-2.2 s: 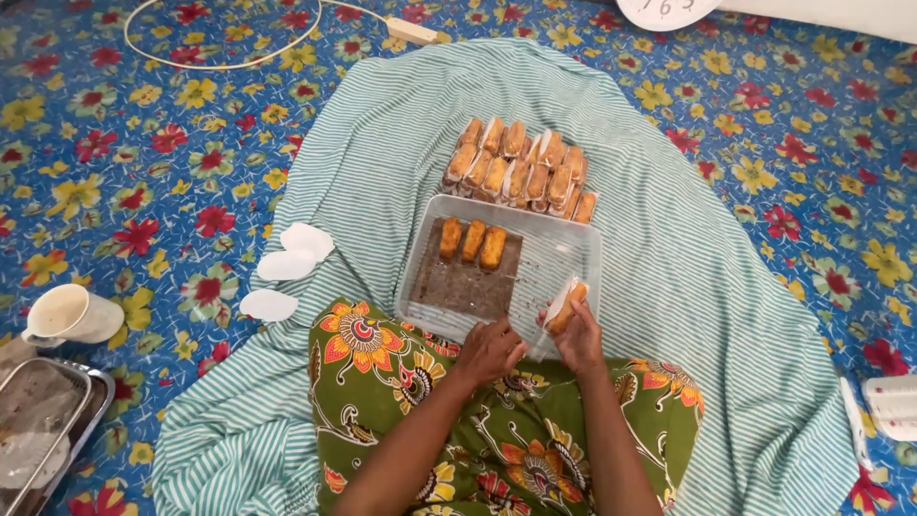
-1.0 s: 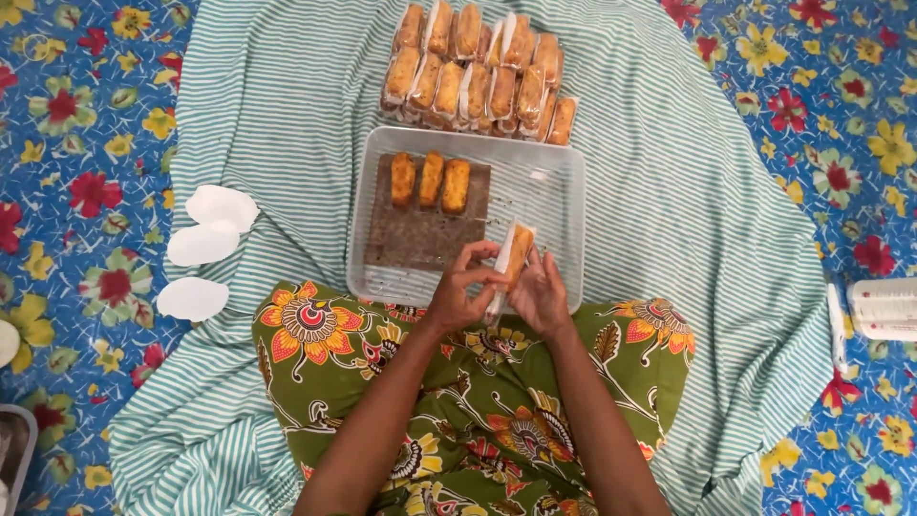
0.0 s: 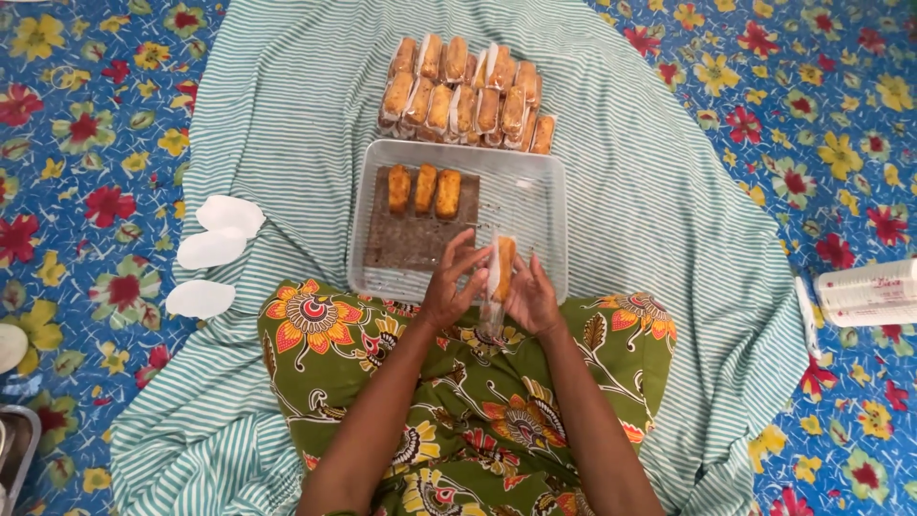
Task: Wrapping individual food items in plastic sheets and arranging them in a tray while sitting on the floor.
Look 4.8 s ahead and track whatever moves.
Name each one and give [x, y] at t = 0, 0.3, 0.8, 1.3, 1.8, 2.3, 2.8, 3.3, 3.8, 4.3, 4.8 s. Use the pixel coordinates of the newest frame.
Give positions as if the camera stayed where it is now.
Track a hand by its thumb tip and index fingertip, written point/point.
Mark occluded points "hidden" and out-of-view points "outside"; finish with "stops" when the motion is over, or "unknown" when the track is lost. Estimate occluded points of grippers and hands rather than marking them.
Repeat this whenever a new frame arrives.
golden cake in clear plastic wrapper with white paper liner: [502, 268] [502, 267] [496, 265] [504, 252] [502, 257] [516, 258] [514, 258] [516, 249] [527, 241] [535, 244] [536, 248]
left hand: [485, 272]/[489, 248] [492, 281]/[501, 281] [479, 267]/[491, 253] [479, 262]/[492, 259] [475, 261]/[488, 259] [485, 272]/[476, 281] [470, 262]/[480, 258] [488, 269]/[487, 258] [500, 279]/[490, 260] [498, 283]/[488, 273] [505, 295]/[505, 270]
right hand: [534, 252]/[497, 245] [539, 252]/[495, 244] [536, 251]/[490, 243] [545, 242]/[500, 230] [544, 246]/[499, 233] [551, 248]/[514, 236] [549, 249]/[514, 238] [550, 244]/[520, 231] [518, 252]/[529, 229] [519, 254]/[536, 235] [519, 259]/[535, 241]

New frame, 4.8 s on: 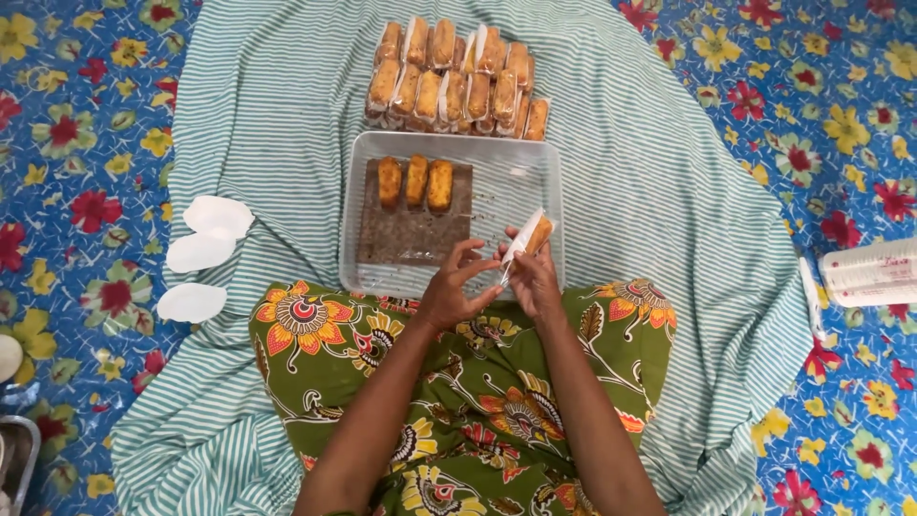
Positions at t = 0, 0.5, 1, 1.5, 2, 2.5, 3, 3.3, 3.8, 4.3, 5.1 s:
left hand: [500, 289]/[500, 264] [499, 284]/[498, 261] [498, 275]/[500, 261] [503, 277]/[502, 265] [497, 272]/[496, 268] [501, 274]/[497, 271] [496, 269]/[490, 272] [497, 268]/[487, 274] [494, 273]/[495, 264] [512, 287]/[501, 268] [501, 270]/[495, 273]
right hand: [514, 252]/[530, 232] [514, 250]/[530, 231] [512, 247]/[526, 227] [512, 245]/[527, 226] [505, 250]/[526, 225] [510, 251]/[529, 228] [505, 261]/[529, 225] [494, 266]/[525, 224] [500, 259]/[533, 221] [501, 264]/[533, 227] [513, 257]/[530, 223]

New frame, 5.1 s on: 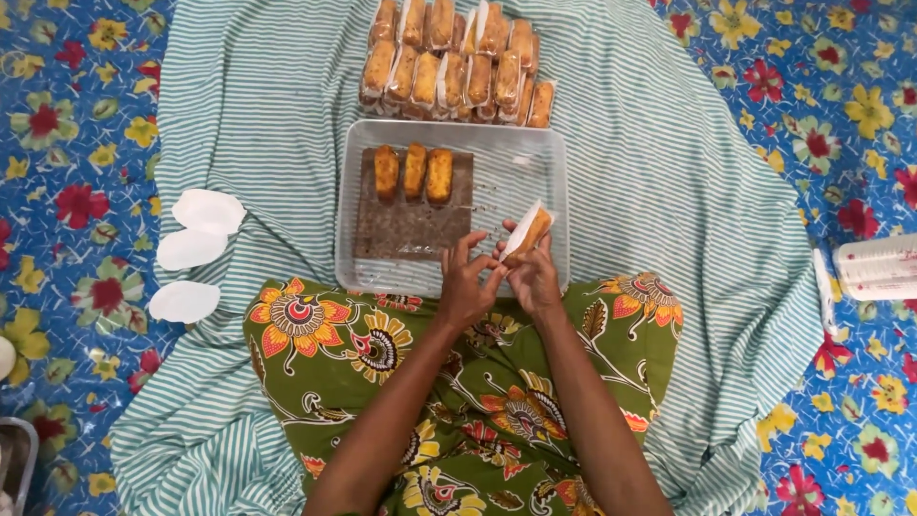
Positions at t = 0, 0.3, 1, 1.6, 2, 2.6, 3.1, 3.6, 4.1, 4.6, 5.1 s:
golden cake in clear plastic wrapper with white paper liner: [527, 234] [527, 232] [539, 232] [534, 235] [527, 237] [516, 237] [507, 237] [505, 241] [497, 245] [492, 253] [483, 261]
left hand: [503, 268]/[497, 271] [502, 264]/[493, 267] [500, 266]/[489, 272] [503, 273]/[493, 274] [503, 277]/[495, 272] [490, 272]/[485, 269] [490, 261]/[481, 262] [491, 257]/[477, 257] [481, 253]/[469, 247] [468, 247]/[458, 224] [463, 247]/[469, 231]
right hand: [516, 255]/[534, 218] [508, 261]/[533, 220] [516, 258]/[548, 217] [509, 265]/[540, 220] [504, 267]/[532, 221] [520, 235]/[517, 225] [506, 236]/[497, 220] [499, 241]/[493, 222] [484, 251]/[501, 224] [483, 266]/[485, 236] [477, 308]/[471, 258]

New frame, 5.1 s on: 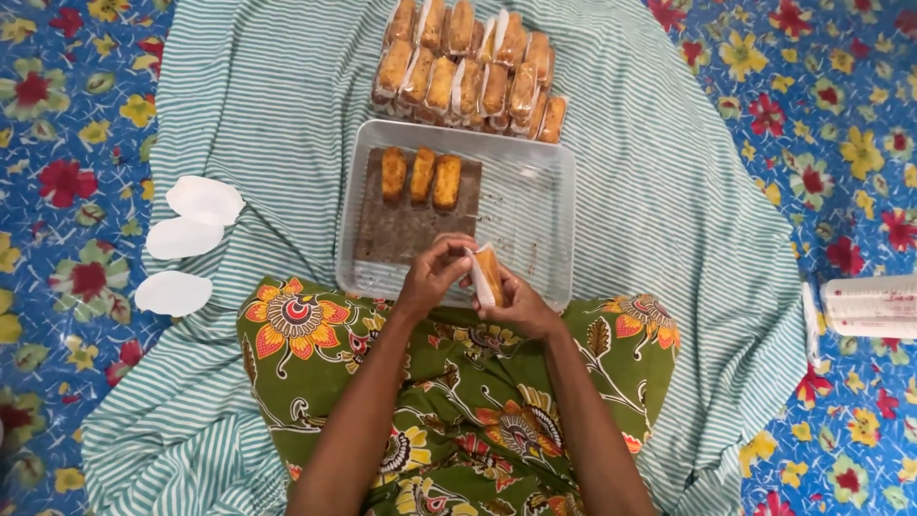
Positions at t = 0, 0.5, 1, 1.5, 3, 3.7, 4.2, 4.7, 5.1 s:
golden cake in clear plastic wrapper with white paper liner: [487, 275] [482, 281] [484, 280] [513, 259] [492, 273] stops
left hand: [470, 260]/[476, 244] [473, 262]/[484, 247] [467, 259]/[469, 226] [496, 284]/[486, 245] [487, 271]/[485, 244] stops
right hand: [478, 321]/[475, 270] [480, 336]/[472, 271] [484, 325]/[479, 265] [532, 266]/[511, 236] [481, 306]/[486, 255] [481, 307]/[491, 241] stops

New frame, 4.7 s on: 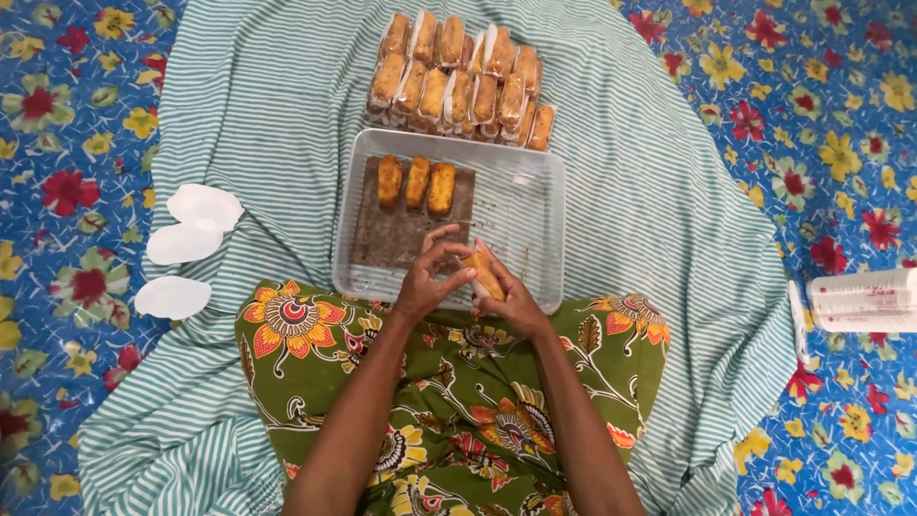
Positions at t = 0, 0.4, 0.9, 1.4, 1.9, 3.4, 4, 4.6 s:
golden cake in clear plastic wrapper with white paper liner: [484, 277] [484, 275] [482, 273] [484, 274] [482, 277] [481, 271] [484, 273] [503, 259]
left hand: [475, 273]/[472, 250] [474, 272]/[474, 246] [460, 255]/[457, 259] [463, 262]/[464, 257] [460, 264]/[468, 253] [448, 249]/[448, 253] [459, 257]/[465, 253] [472, 265]/[469, 250]
right hand: [475, 308]/[482, 246] [472, 304]/[478, 240] [474, 310]/[478, 250] [476, 310]/[481, 246] [474, 311]/[477, 252] [476, 308]/[477, 249] [477, 303]/[480, 248] [496, 270]/[507, 230]

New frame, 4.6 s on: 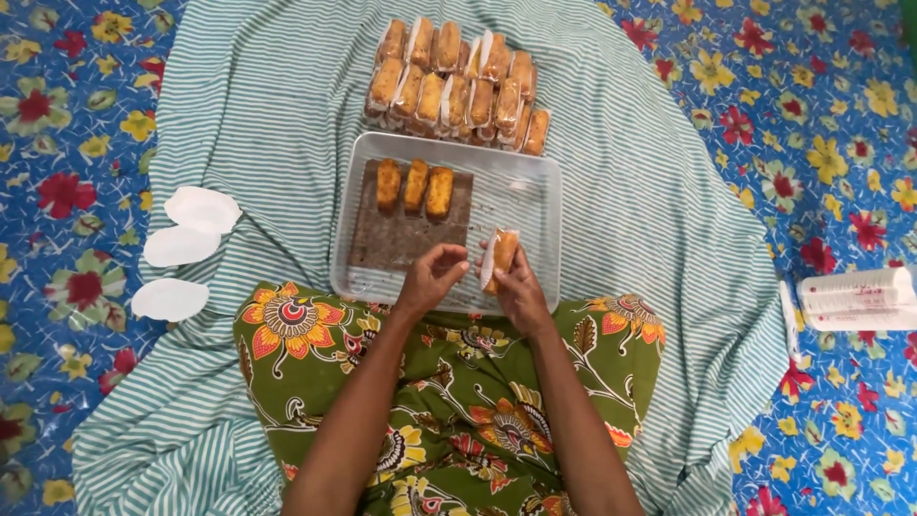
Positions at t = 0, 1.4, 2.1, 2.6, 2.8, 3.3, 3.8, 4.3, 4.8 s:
golden cake in clear plastic wrapper with white paper liner: [500, 261] [487, 263] [484, 265] [489, 267] [486, 261] [483, 256] [477, 244] [472, 251] [469, 254]
left hand: [470, 267]/[466, 252] [478, 285]/[476, 257] [476, 287]/[475, 258] [478, 287]/[478, 259] [477, 283]/[476, 256] [478, 275]/[474, 250] [474, 267]/[466, 240] [471, 263]/[461, 241] [467, 255]/[457, 237]
right hand: [494, 272]/[504, 232] [538, 253]/[504, 225] [538, 256]/[501, 238] [561, 249]/[516, 223] [541, 246]/[504, 225] [524, 250]/[503, 229] [469, 279]/[477, 240] [466, 287]/[475, 248] [464, 285]/[472, 250]

